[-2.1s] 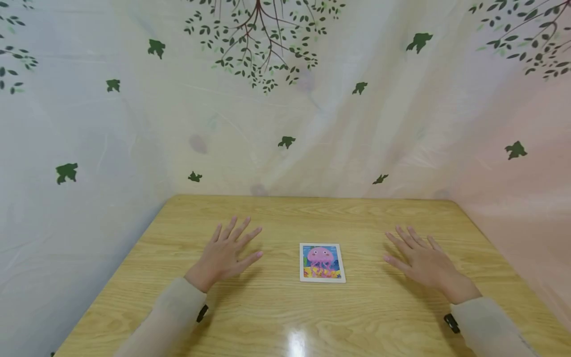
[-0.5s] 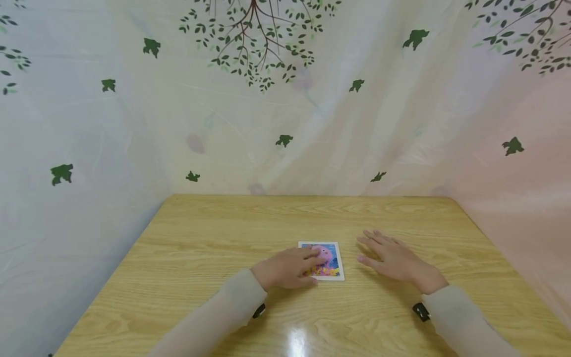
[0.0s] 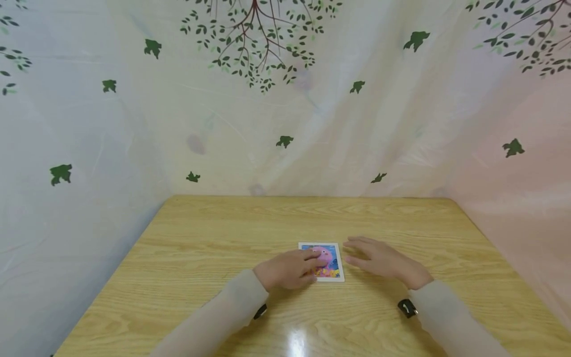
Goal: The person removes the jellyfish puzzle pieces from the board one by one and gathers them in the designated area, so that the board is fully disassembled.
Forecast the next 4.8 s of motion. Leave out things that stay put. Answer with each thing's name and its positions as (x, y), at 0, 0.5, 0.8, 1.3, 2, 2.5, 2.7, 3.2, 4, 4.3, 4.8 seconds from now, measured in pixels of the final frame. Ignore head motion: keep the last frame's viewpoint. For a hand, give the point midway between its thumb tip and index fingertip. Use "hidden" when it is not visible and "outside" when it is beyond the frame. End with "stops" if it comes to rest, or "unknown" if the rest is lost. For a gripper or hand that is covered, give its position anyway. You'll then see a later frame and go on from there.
blue and pink corner puzzle piece: (331, 250) (331, 250) (331, 250) (331, 250) (332, 250) (332, 249) (331, 249) (330, 247) (357, 243) (377, 243) (401, 246)
right hand: (346, 250) (336, 252) (335, 252) (334, 253) (334, 253) (334, 251) (334, 251) (333, 248) (358, 240) (377, 240) (400, 243)

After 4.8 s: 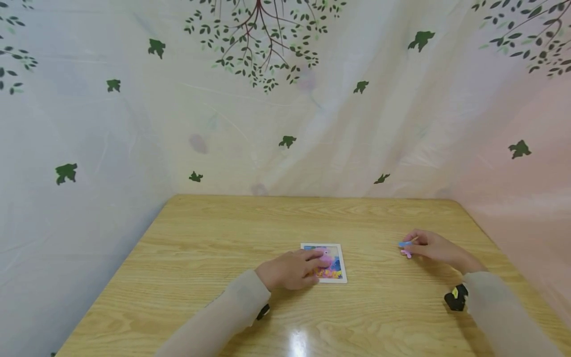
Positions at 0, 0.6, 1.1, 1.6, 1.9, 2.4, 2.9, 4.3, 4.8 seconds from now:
right hand: (404, 245) (404, 248) (405, 248) (404, 241) (384, 239) (347, 244) (328, 249) (327, 249) (325, 246)

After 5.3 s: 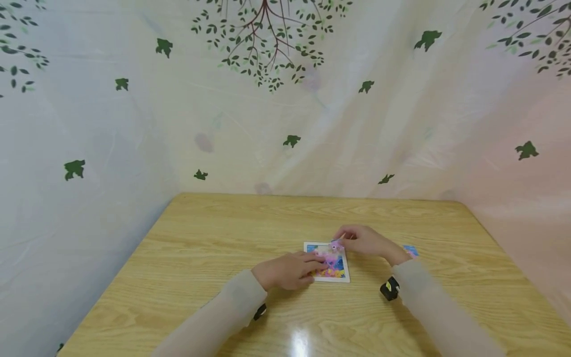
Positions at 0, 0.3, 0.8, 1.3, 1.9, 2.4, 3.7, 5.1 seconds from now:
pink jellyfish face puzzle piece: (335, 246) (356, 247) (387, 247) (393, 249) (393, 249) (394, 251) hidden (396, 251)
right hand: (338, 242) (356, 243) (385, 242) (391, 247) (390, 247) (392, 249) (359, 242) (320, 247)

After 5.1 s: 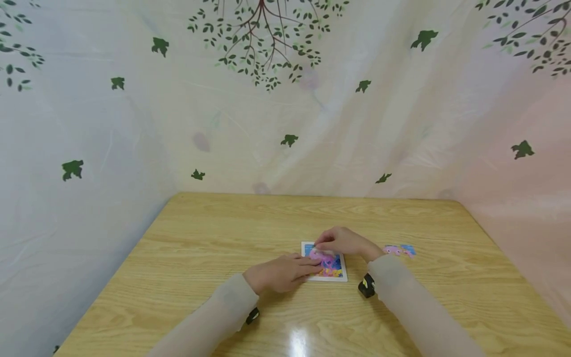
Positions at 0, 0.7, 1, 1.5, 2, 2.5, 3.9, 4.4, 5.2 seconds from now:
blue and pink corner puzzle piece: (310, 249) (310, 249) (310, 249) (310, 249) (310, 249) (321, 249) (375, 248) stops
right hand: (317, 247) (316, 247) (315, 245) (313, 244) (311, 243) (320, 242) (372, 245) stops

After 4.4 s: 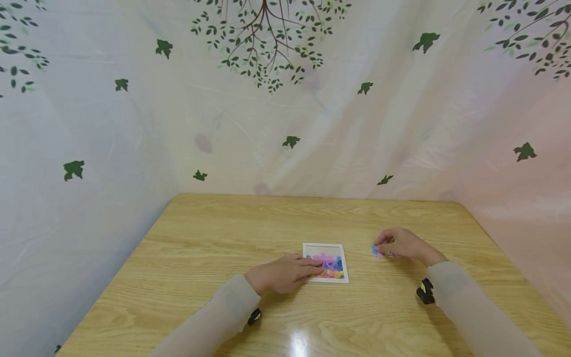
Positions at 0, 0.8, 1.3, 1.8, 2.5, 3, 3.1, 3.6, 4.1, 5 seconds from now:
right hand: (375, 248) (375, 246) (362, 247) (342, 257) (339, 263) (339, 263) (339, 263) (339, 262) (339, 260) (339, 257)

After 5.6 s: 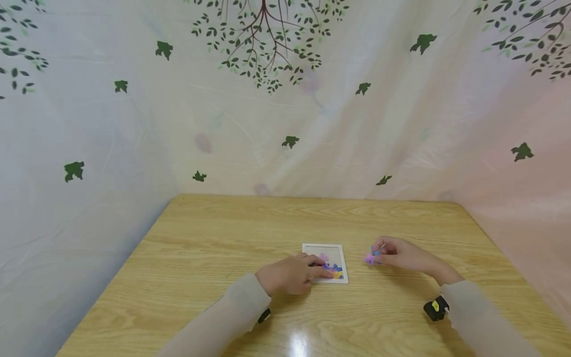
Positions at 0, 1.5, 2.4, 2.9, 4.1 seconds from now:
dark blue and purple edge puzzle piece: (373, 257) (416, 266) stops
right hand: (375, 256) (415, 266) (411, 257) (382, 253) (324, 257)

